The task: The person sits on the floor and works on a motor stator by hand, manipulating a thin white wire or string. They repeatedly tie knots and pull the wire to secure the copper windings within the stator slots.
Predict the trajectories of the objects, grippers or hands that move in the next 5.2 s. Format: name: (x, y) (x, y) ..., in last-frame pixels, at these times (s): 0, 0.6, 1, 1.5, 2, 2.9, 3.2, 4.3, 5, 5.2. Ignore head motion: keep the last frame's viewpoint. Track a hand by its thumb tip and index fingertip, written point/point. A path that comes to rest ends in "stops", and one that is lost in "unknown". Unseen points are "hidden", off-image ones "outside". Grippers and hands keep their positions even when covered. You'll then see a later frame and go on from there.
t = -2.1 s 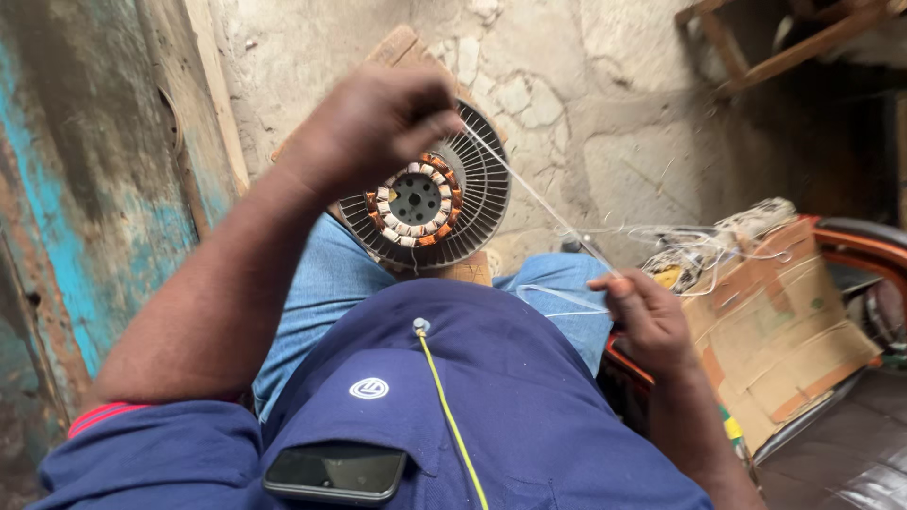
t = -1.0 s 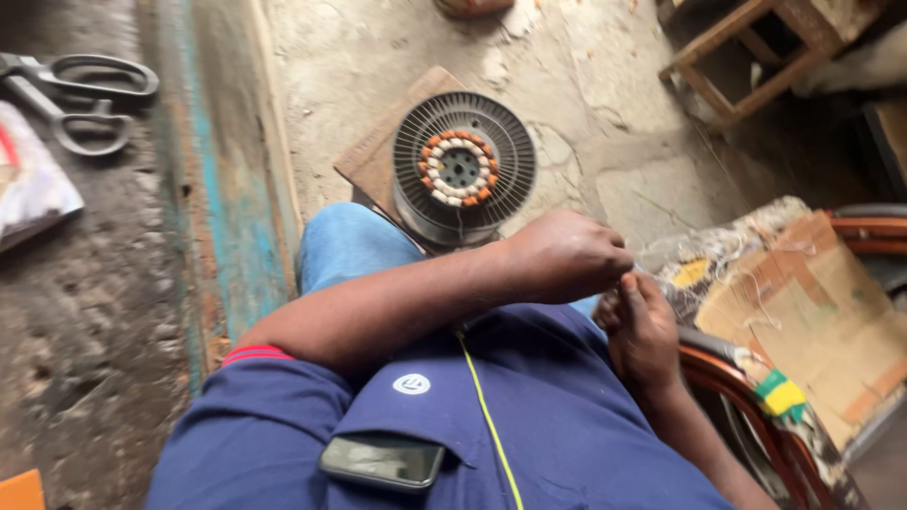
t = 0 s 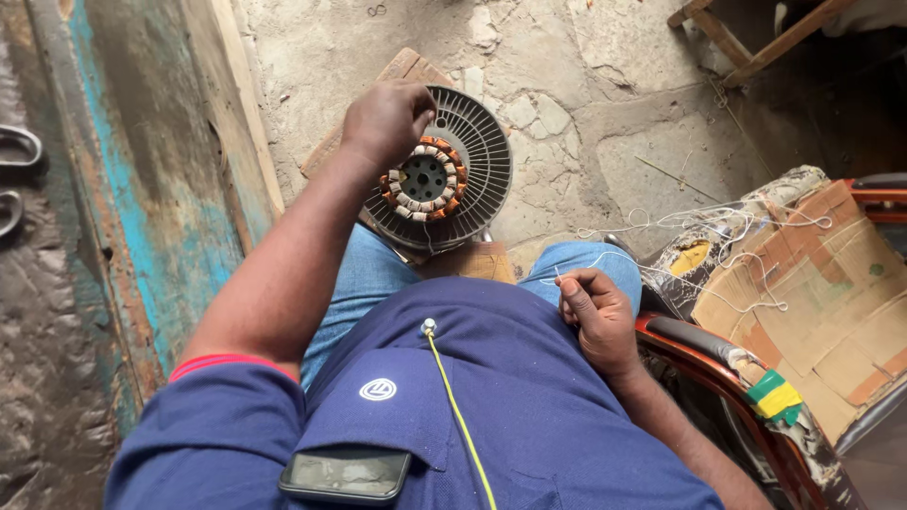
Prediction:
white string: (602, 258) (605, 256) (605, 253) (604, 254) (606, 256) (678, 212) (644, 252) (632, 260) (630, 262) (623, 270)
thin copper wire piece: hidden hidden hidden hidden hidden hidden (591, 301) (577, 321) (578, 284) (577, 285)
left hand: (439, 115)/(434, 115) (448, 151)/(445, 134) (455, 137)/(452, 126) (436, 108)/(443, 108) (436, 121)/(430, 131) (552, 259)/(546, 261) (562, 329)/(554, 329) (583, 266)/(581, 262) stops
right hand: (569, 284)/(560, 284) (572, 290)/(563, 289) (572, 287)/(561, 287) (571, 287)/(561, 287) (573, 286)/(562, 287) (648, 244)/(644, 226) (610, 286)/(607, 269) (592, 283)/(598, 285) (583, 284)/(596, 281) (578, 286)/(591, 286)

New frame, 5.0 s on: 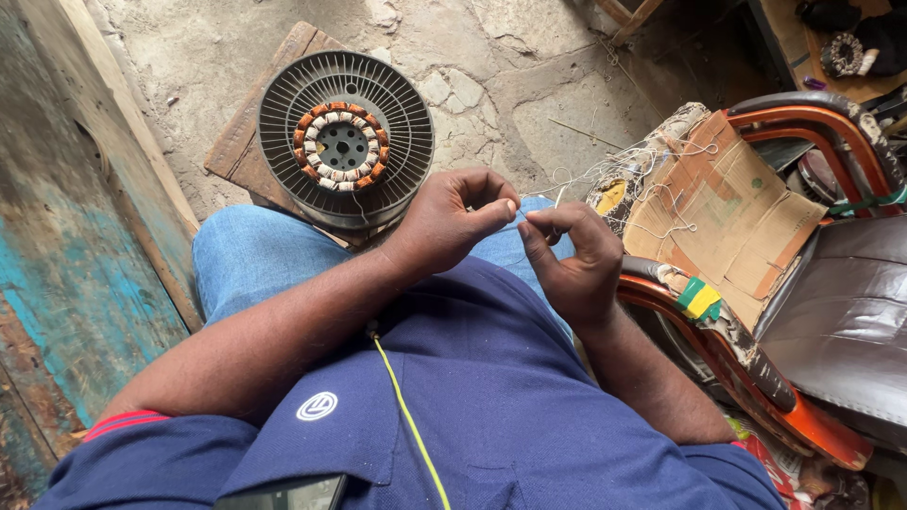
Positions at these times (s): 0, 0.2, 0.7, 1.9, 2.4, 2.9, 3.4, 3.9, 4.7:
white string: (558, 194) (554, 203) (538, 194) (528, 207) (527, 210) (526, 205) (528, 208) (526, 209) (533, 196)
thin copper wire piece: (516, 227) (515, 227) (513, 227) (491, 259) (493, 258) (489, 218) (520, 294) (532, 297) (518, 243)
left hand: (510, 209)/(510, 209) (511, 211)/(514, 210) (513, 211)/(510, 211) (512, 211)/(512, 211) (513, 216)/(516, 218) (512, 220)/(513, 223) (515, 222)/(518, 225) (515, 225)/(517, 227) (517, 237)/(511, 237)

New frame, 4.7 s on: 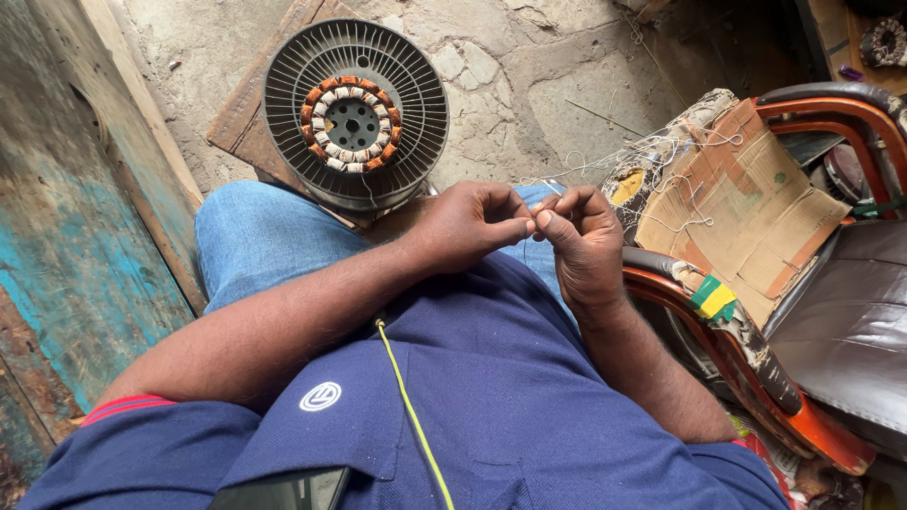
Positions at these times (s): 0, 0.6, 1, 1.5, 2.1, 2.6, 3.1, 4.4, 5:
white string: (550, 186) (548, 187) (554, 181) (554, 190) (548, 192) (585, 195) (539, 192) (556, 167) (547, 175)
thin copper wire piece: (531, 234) (504, 255) (528, 210) (532, 214) (536, 216) (537, 217) (525, 215) (538, 205) (529, 211)
left hand: (531, 228)/(524, 227) (522, 222)/(512, 221) (521, 214)/(510, 208) (518, 216)/(503, 206) (523, 222)/(521, 210) (522, 218)/(524, 231) (523, 208)/(512, 198) (525, 209)/(522, 215) (522, 203)/(519, 209)
right hand: (545, 215)/(560, 207) (541, 219)/(556, 209) (555, 211)/(558, 198) (559, 217)/(553, 210) (548, 218)/(548, 217) (538, 225)/(549, 223) (554, 214)/(542, 207) (554, 200)/(556, 191) (538, 209)/(535, 198)

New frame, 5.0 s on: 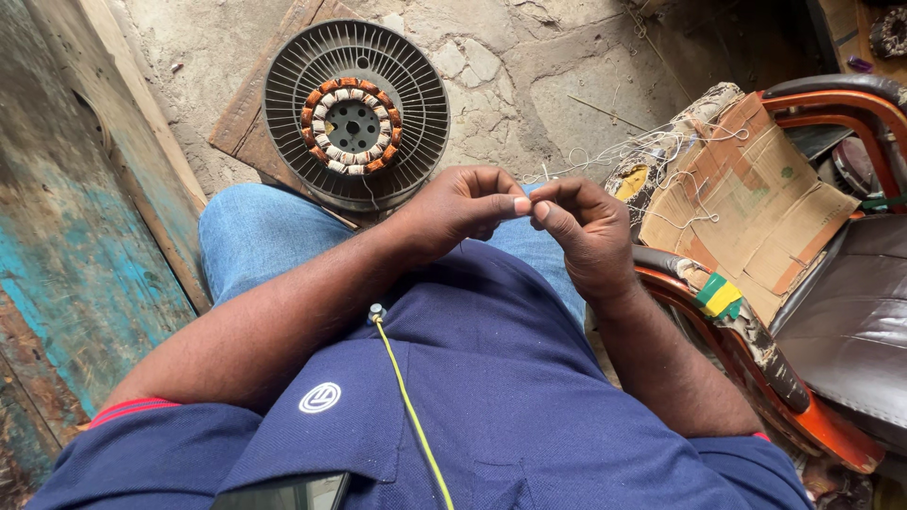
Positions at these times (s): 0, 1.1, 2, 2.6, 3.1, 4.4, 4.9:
white string: (548, 174) (556, 174) (563, 169) (552, 185) (547, 170) (548, 166) (533, 193)
thin copper wire piece: (531, 211) hidden hidden hidden (501, 241) (488, 254) (489, 241)
left hand: (524, 203)/(521, 209) (526, 216)/(521, 224) (541, 211)/(540, 195) (537, 206)/(546, 204) (528, 203)/(531, 208) (524, 195)/(517, 190) (523, 187)/(517, 181)
right hand: (540, 208)/(537, 197) (547, 216)/(546, 210) (560, 192)/(565, 190) (562, 203)/(561, 199) (544, 202)/(542, 195) (542, 200)/(539, 194) (532, 233)/(528, 226)

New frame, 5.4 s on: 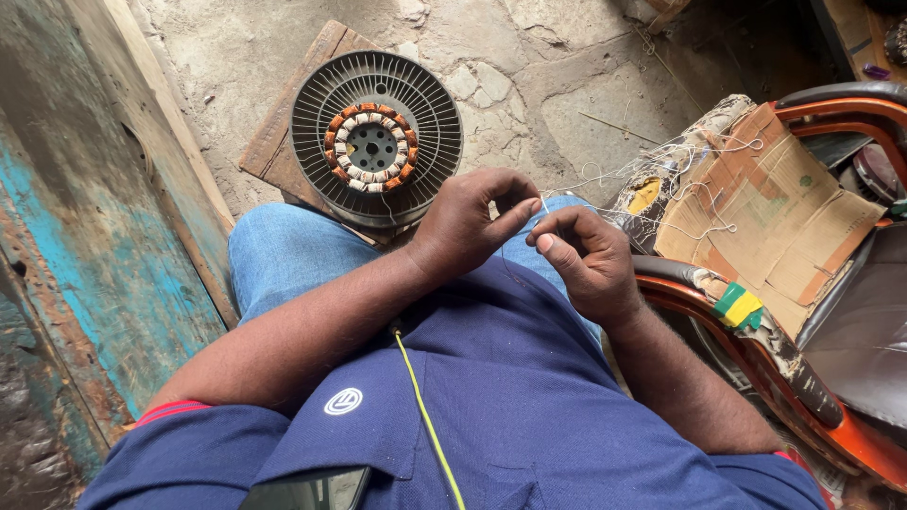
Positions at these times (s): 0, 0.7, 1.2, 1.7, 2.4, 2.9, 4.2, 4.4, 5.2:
white string: (546, 205) (554, 198) (552, 239) (548, 243) (558, 218) (564, 212) (564, 219) (564, 217) (572, 210)
left hand: (537, 207)/(533, 199) (543, 219)/(538, 211) (540, 230)/(541, 215) (527, 240)/(541, 219) (526, 230)/(527, 219) (526, 218)/(514, 220) (534, 211)/(523, 234) (533, 207)/(517, 235) (528, 205)/(520, 220)
right hand: (547, 239)/(540, 234) (561, 224)/(566, 208) (559, 221)/(549, 198) (559, 217)/(541, 223) (585, 197)/(572, 202) (605, 190)/(593, 196) (605, 204)/(595, 205) (608, 202)/(597, 203) (625, 194)/(612, 200)

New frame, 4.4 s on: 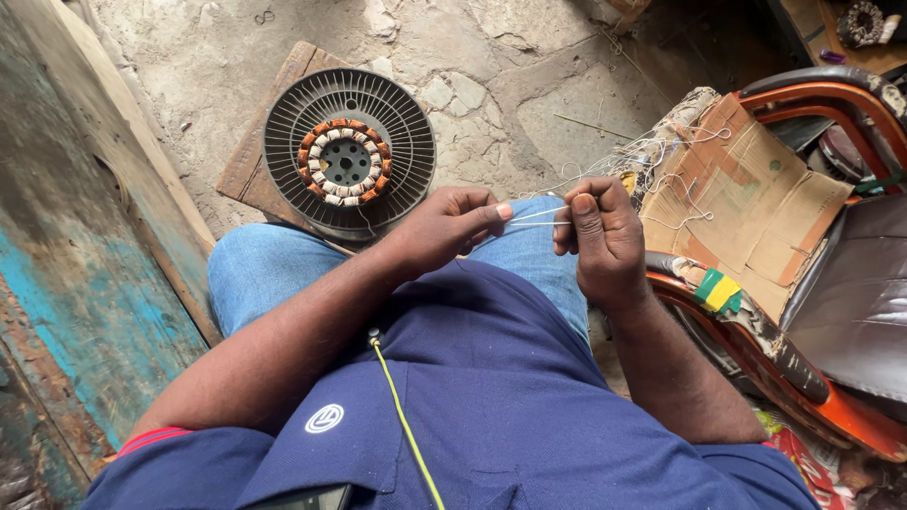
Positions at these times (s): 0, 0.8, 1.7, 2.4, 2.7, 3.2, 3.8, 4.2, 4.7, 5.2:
white string: (540, 217) (547, 210) (542, 208) (547, 207) (548, 208) (539, 206) (537, 203) (542, 198) (540, 207) (528, 189)
left hand: (508, 210)/(496, 238) (504, 208)/(497, 223) (503, 207)/(498, 213) (507, 212)/(504, 213) (508, 215)/(506, 213) (506, 227)/(503, 196) (525, 239)/(529, 211) (516, 219)/(521, 198) (505, 219)/(505, 211) (486, 188)/(493, 194)
right hand: (580, 199)/(570, 201) (596, 190)/(584, 197) (589, 199)/(581, 202) (593, 193)/(583, 200) (590, 193)/(582, 199) (569, 189)/(561, 194) (565, 182)/(548, 188) (580, 177)/(563, 183) (570, 191)/(561, 185) (528, 220)/(525, 197)

